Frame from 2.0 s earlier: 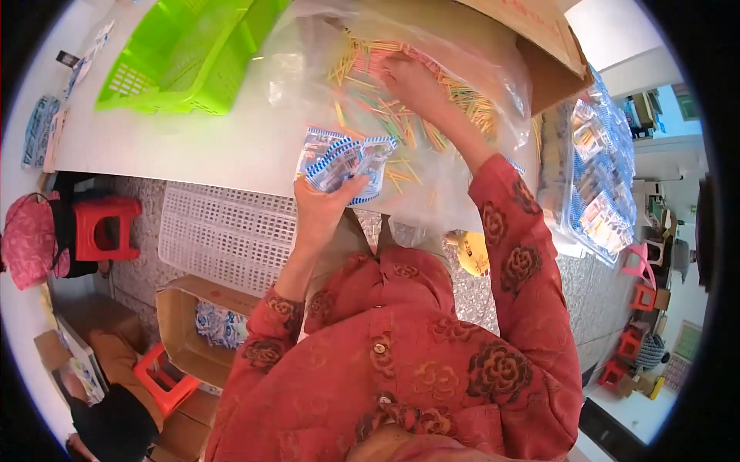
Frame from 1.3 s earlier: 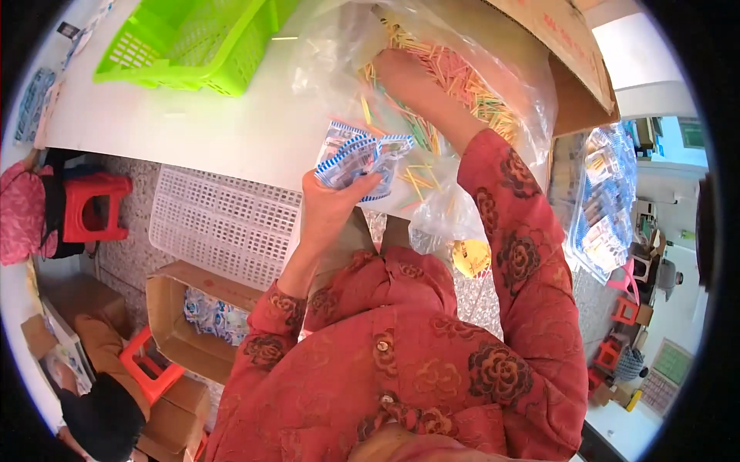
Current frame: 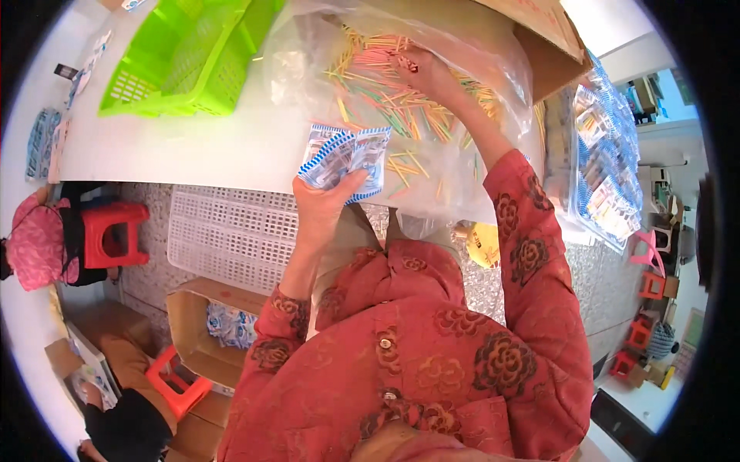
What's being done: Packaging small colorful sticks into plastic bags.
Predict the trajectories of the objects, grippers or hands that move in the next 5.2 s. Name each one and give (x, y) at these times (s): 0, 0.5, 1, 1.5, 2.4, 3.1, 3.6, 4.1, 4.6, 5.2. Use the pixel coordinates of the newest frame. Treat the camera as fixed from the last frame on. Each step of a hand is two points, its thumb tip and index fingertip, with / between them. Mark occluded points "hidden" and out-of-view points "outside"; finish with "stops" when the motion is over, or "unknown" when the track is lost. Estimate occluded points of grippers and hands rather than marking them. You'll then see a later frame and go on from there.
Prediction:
stack of blue-striped plastic bags: (338, 159) (335, 158) (352, 155) (366, 156) (378, 168) (376, 153) (387, 132) (383, 121) (390, 110) (385, 112)
blue-striped plastic bag: (369, 159) (366, 159) (384, 158) (403, 157) (401, 159) (409, 161) (415, 142) (410, 131) (423, 116) (418, 119)
bundle of pink sticks: (404, 62) (417, 70) (427, 99) (468, 111) (448, 111) (454, 118) (451, 101) (452, 107) (441, 86) (448, 89)
left hand: (362, 173)/(350, 147) (361, 171)/(350, 145) (375, 169)/(365, 144) (388, 168)/(383, 149) (382, 171)/(375, 164) (406, 170)/(400, 145) (413, 151)/(409, 128) (413, 140)/(407, 119) (423, 126)/(417, 106) (417, 130)/(412, 105)
right hand: (398, 64)/(406, 67) (416, 67)/(422, 72) (414, 105)/(422, 102) (452, 114)/(448, 113) (434, 121)/(443, 133) (432, 128)/(435, 118) (431, 112)/(433, 108) (436, 107)/(439, 105) (454, 63)/(431, 79) (475, 59)/(426, 65)

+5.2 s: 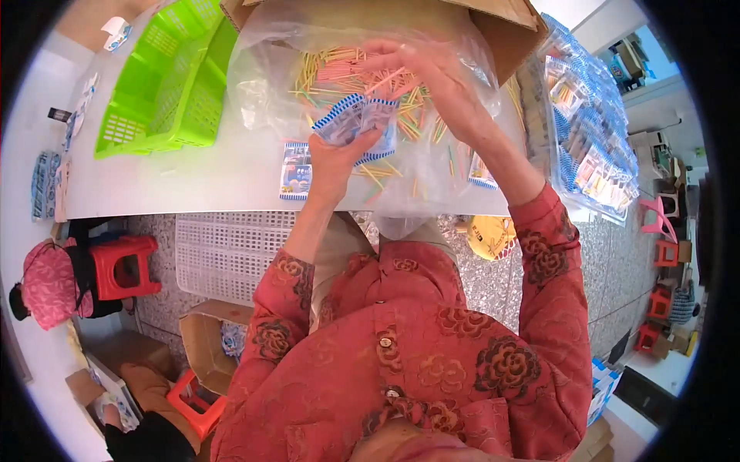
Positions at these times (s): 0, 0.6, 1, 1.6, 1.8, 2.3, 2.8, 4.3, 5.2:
stack of blue-striped plastic bags: (343, 121) (341, 129) (319, 132) (312, 138) (314, 138) (326, 139) (314, 141) (341, 145) (342, 147)
blue-striped plastic bag: (377, 122) (376, 132) (353, 130) (348, 135) (351, 135) (364, 138) (351, 140) (375, 146) (377, 149)
bundle of pink sticks: (390, 88) (387, 104) (361, 104) (356, 109) (357, 110) (371, 112) (358, 113) hidden hidden
small bunch of yellow and green sticks: hidden hidden hidden hidden (421, 92) (406, 75) (405, 88) (392, 102) (397, 95)
left hand: (377, 133)/(369, 110) (373, 140)/(364, 114) (353, 139)/(346, 117) (349, 146)/(338, 119) (352, 146)/(343, 120) (361, 148)/(354, 125) (347, 147)/(341, 123) (371, 159)/(368, 138) (375, 161)/(369, 136)
right hand: (407, 52)/(367, 69) (394, 75)/(366, 85) (385, 71)/(365, 80) (401, 115)/(414, 112) (412, 102)/(426, 105) (409, 86)/(418, 97) (442, 88)/(444, 80) (403, 106)/(404, 98) (402, 108)/(394, 107)

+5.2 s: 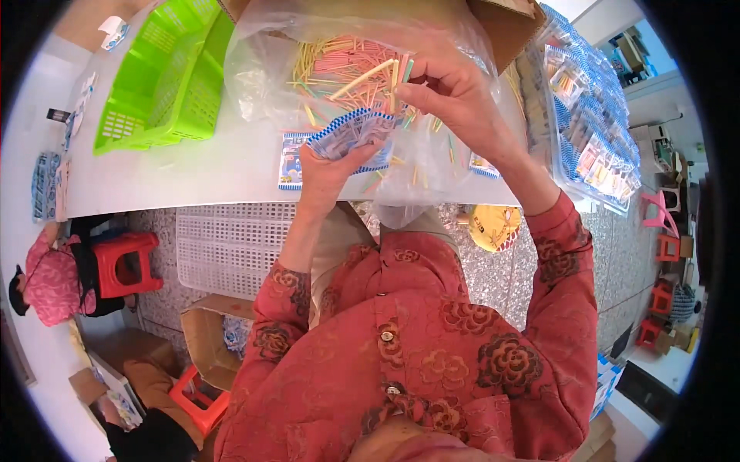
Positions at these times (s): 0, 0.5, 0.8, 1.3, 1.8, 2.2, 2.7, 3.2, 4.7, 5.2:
stack of blue-striped plastic bags: (340, 135) (338, 135) (337, 135) (334, 139) (328, 137) (331, 138) (327, 136) (324, 134) (341, 147) (376, 147)
blue-striped plastic bag: (376, 136) (374, 136) (373, 136) (370, 140) (366, 138) (369, 138) (368, 137) (374, 125) (482, 132) (503, 141)
small bunch of yellow and green sticks: (394, 81) (371, 103) (363, 106) (367, 102) (383, 96) (410, 97) (378, 106) hidden hidden hidden
left hand: (373, 148)/(367, 123) (371, 145)/(364, 122) (371, 148)/(364, 123) (371, 152)/(362, 125) (365, 148)/(358, 125) (365, 151)/(356, 121) (364, 147)/(358, 124) (359, 142)/(356, 122) (339, 130)/(337, 113) (390, 145)/(387, 130)
right hand: (399, 93)/(392, 93) (394, 106)/(385, 96) (400, 94)/(382, 65) (386, 95)/(381, 83) (410, 85)/(413, 75) (399, 98)/(399, 86) (391, 95)/(383, 92) (398, 123)/(397, 126) (460, 162)/(469, 137) (471, 148)/(483, 124)

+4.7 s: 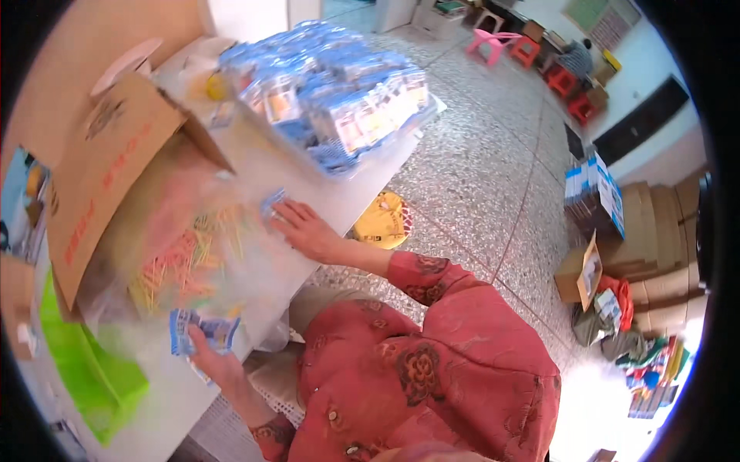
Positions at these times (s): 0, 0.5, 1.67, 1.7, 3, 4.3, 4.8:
stack of blue-striped plastic bags: (203, 333) (218, 313) (210, 322) (210, 323) (213, 356) (205, 367) (205, 366)
blue-striped plastic bag: hidden hidden (225, 311) (224, 312) (220, 341) (213, 352) (213, 351)
left hand: (190, 328)/(182, 313) (221, 304)/(213, 294) (230, 315)/(220, 305) (229, 315)/(218, 305) (227, 347)/(212, 341) (221, 358)/(200, 350) (221, 357)/(200, 350)
right hand: (288, 241)/(271, 221) (274, 234)/(261, 211) (221, 296)/(206, 283) (223, 298)/(206, 285) (201, 314)/(188, 311) (212, 275)/(207, 280) (206, 265)/(200, 270)

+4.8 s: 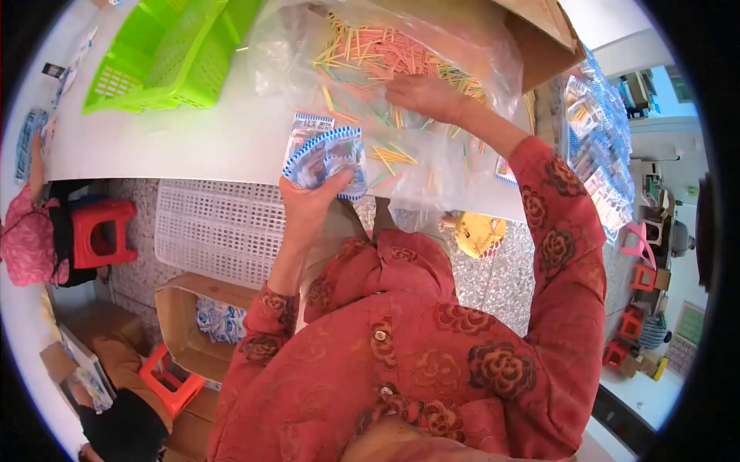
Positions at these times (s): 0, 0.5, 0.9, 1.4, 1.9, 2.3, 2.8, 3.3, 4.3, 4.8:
stack of blue-striped plastic bags: (317, 158) (320, 158) (335, 150) (353, 128) (359, 123) (355, 122) (353, 124) (354, 127) (327, 120) (331, 122)
blue-striped plastic bag: (346, 159) (352, 158) (365, 152) (381, 134) (387, 128) (384, 125) (385, 127) (385, 131) (360, 132) (368, 135)
bunch of pink, green and yellow sticks: hidden (403, 89) (401, 86) (420, 90) (397, 92) (409, 90) (406, 106) (391, 101) (367, 94) (376, 100)
left hand: (347, 173)/(332, 143) (352, 171)/(336, 140) (362, 162)/(351, 137) (379, 144)/(374, 121) (385, 141)/(377, 114) (384, 138)/(376, 111) (380, 138)/(372, 113) (381, 141)/(374, 118) (364, 137)/(350, 102) (369, 139)/(358, 104)
right hand: (403, 101)/(393, 97) (390, 95)/(388, 90) (385, 95)/(390, 91) (402, 107)/(398, 105) (403, 94)/(393, 89) (412, 79)/(396, 72) (389, 108)/(375, 86) (391, 105)/(386, 91) (431, 96)/(421, 82) (424, 97)/(412, 86)

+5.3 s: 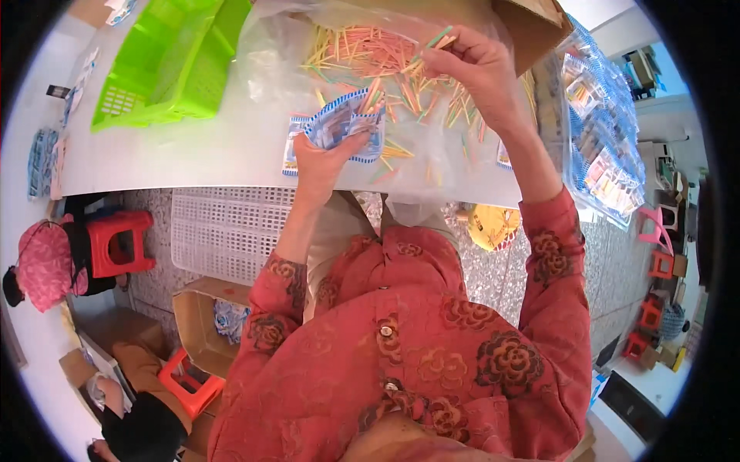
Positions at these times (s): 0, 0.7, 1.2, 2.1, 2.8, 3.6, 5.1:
stack of blue-striped plastic bags: (332, 124) (344, 126) (342, 121) (328, 104) (380, 112) (383, 106) (355, 147)
blue-striped plastic bag: (365, 131) (377, 132) (379, 132) (427, 95) (442, 102) (514, 144) (516, 146)
blue-striped plastic bag: hidden hidden hidden hidden hidden (424, 100) (400, 144)
small bunch of multicolored sticks: (430, 50) (387, 90) (387, 94) hidden hidden hidden hidden
left hand: (365, 135)/(356, 106) (374, 140)/(366, 115) (378, 135)/(370, 105) (330, 91)/(347, 91) (396, 111)/(390, 88) (398, 108)/(398, 97) (380, 157)/(376, 141)
right hand: (426, 59)/(421, 55) (381, 102)/(378, 94) (392, 77)/(375, 58) (444, 82)/(432, 78) (452, 91)/(444, 87) (517, 134)/(514, 128) (401, 137)/(399, 118)

